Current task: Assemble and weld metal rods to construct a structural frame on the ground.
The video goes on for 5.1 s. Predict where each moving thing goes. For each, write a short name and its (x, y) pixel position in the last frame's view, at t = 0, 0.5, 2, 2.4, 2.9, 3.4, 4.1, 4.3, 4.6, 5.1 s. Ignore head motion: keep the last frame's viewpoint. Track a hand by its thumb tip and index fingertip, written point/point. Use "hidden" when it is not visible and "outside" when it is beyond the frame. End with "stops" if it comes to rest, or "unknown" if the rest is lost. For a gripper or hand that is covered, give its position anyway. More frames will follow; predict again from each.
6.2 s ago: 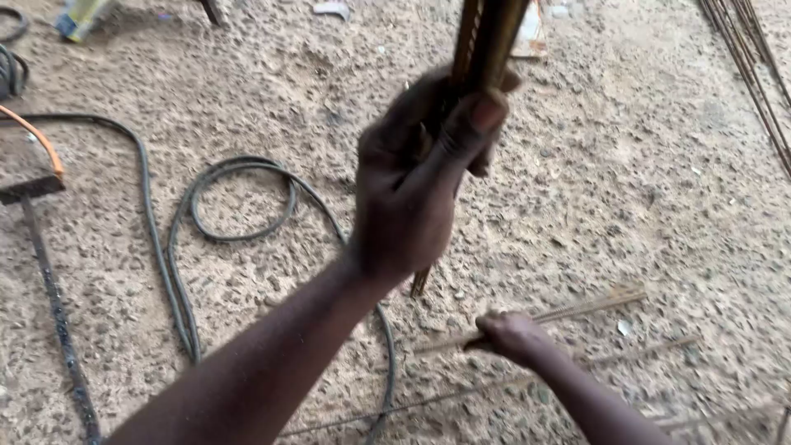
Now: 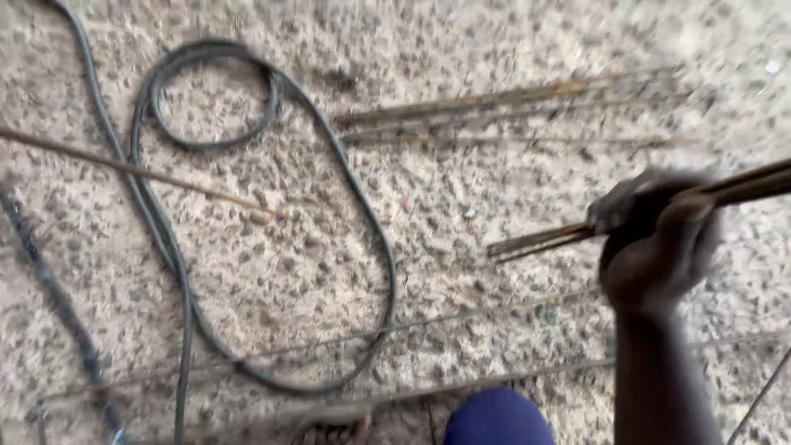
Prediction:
long rusty metal rod: (130, 169) (123, 182) outside (769, 193) (749, 175) (746, 180) (764, 189) outside outside outside
bundle of short metal rods: (643, 215) (620, 227) (655, 266) (661, 270) (658, 274) (711, 304) (721, 276) (734, 274) outside outside
pair of short metal rods: hidden hidden hidden hidden hidden (694, 259) (727, 268) (737, 273) (706, 269) (708, 267)
left hand: (9, 68)/(44, 102) (189, 152)/(220, 183) (730, 293)/(725, 257) (731, 298)/(733, 262) (711, 295)/(731, 267) (717, 299)/(714, 278) (735, 261)/(744, 266) (744, 287)/(758, 275) (712, 285)/(722, 274) (712, 280)/(725, 266)
right hand: (695, 211)/(645, 212) (602, 244)/(579, 223) (616, 293)/(610, 259) (618, 292)/(618, 265) (629, 291)/(624, 252) (623, 294)/(714, 295) (645, 295)/(724, 275) (694, 293)/(717, 262) (762, 290)/(757, 304) (767, 300)/(701, 309)

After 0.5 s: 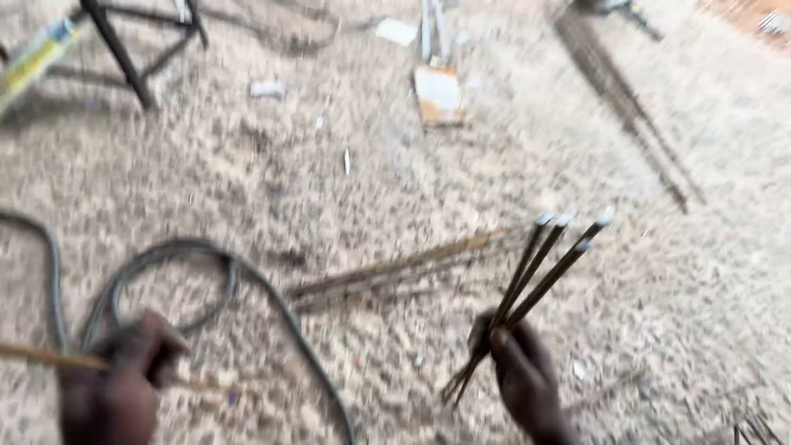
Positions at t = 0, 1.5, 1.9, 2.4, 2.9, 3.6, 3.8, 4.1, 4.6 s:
long rusty metal rod: (80, 361) (573, 268) (565, 284) (550, 274) (551, 277) (553, 283) (572, 289) (588, 287) (582, 286)
bundle of short metal rods: (513, 319) (532, 347) (537, 350) (533, 353) (571, 370) (574, 346) (583, 343) (651, 374) (628, 367)
pair of short metal rods: hidden hidden hidden hidden (540, 338) (554, 341) (559, 344) (544, 344) (543, 343)
left hand: (144, 323)/(171, 345) (565, 359)/(559, 332) (567, 363)/(564, 335) (557, 363)/(563, 339) (562, 366)/(559, 349) (553, 335)/(567, 337) (565, 353)/(574, 342) (549, 356)/(557, 346) (546, 352)/(556, 340)
right hand: (503, 336)/(485, 320) (522, 376)/(512, 347) (524, 375)/(519, 351) (526, 373)/(517, 340) (517, 377)/(578, 362) (532, 373)/(573, 345) (563, 364)/(569, 336) (592, 352)/(597, 363) (605, 359)/(575, 376)

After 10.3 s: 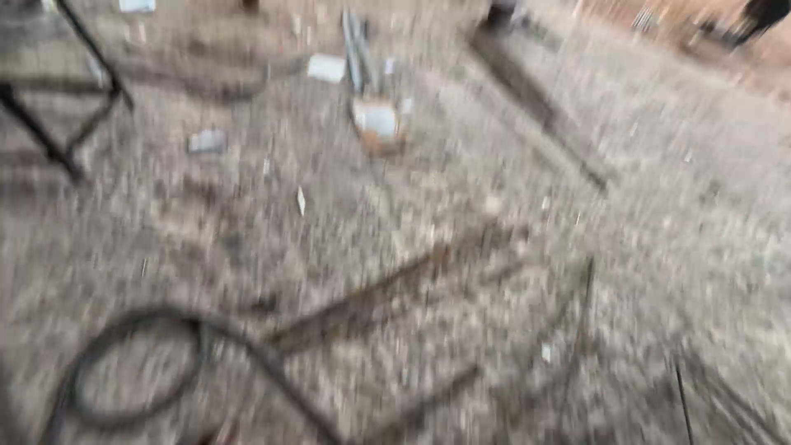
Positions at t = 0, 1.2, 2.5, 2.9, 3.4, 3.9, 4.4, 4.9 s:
bundle of short metal rods: (414, 408) (387, 320) (399, 355) (391, 362) (374, 359) (381, 358) (370, 366) (390, 389)
looped grey welding cable: (173, 352) (173, 352) (169, 373) (133, 345) (177, 365) (179, 353) (445, 300) (445, 300)
left hand: (246, 412)/(248, 400) outside outside (43, 390)/(31, 370) (102, 421)/(91, 422) outside/(220, 438) (219, 400)/(202, 389) (341, 411)/(328, 398)
right hand: (552, 433)/(543, 418) (369, 345)/(351, 332) (381, 371)/(377, 379) (377, 374)/(369, 374) (355, 369)/(353, 372) (362, 376)/(359, 370) (362, 370)/(358, 365) (766, 369)/(723, 360)

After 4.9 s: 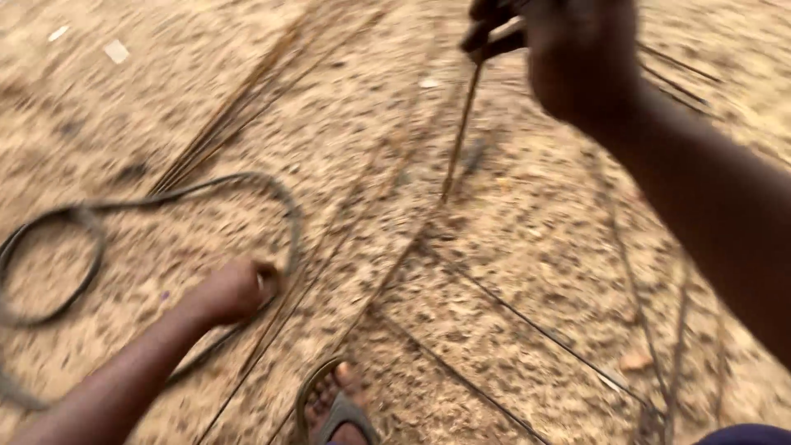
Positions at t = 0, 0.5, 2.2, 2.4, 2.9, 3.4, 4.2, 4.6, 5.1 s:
short rusty metal rod: (473, 80) (726, 165) (574, 335) (640, 344) (617, 343) (548, 338) (538, 334) (528, 329) (532, 332)
left hand: (277, 263)/(268, 262) (321, 198)/(310, 194) (482, 124)/(473, 117) (640, 141)/(625, 140) (579, 311)/(572, 304) (490, 291)/(497, 284) (483, 288)/(487, 283) (480, 274)/(471, 256) (436, 224)/(406, 199)
right hand: outside (770, 76)/(736, 101) (595, 349)/(587, 338) (639, 354)/(626, 338) (612, 340)/(612, 334) (552, 346)/(554, 336) (544, 351)/(541, 336) (534, 350)/(533, 331) (534, 351)/(533, 333)

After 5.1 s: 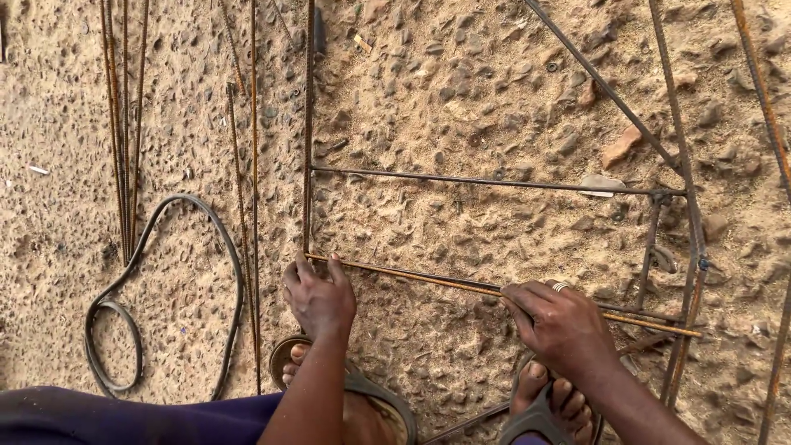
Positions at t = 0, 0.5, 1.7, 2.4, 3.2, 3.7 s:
short rusty metal rod: (501, 294) (502, 294) (504, 310) (480, 298) (464, 293) (481, 308)
black welding electrode holder: outside outside outside outside outside (765, 82)
left hand: (333, 260)/(295, 257) (322, 267)/(297, 259) (499, 315)/(490, 316) (487, 313)/(485, 302) (500, 304)/(497, 301) (485, 315)/(493, 315)
right hand: (512, 316)/(506, 292) (509, 313)/(508, 292) (526, 327)/(513, 308) outside outside (714, 157)/(690, 85)

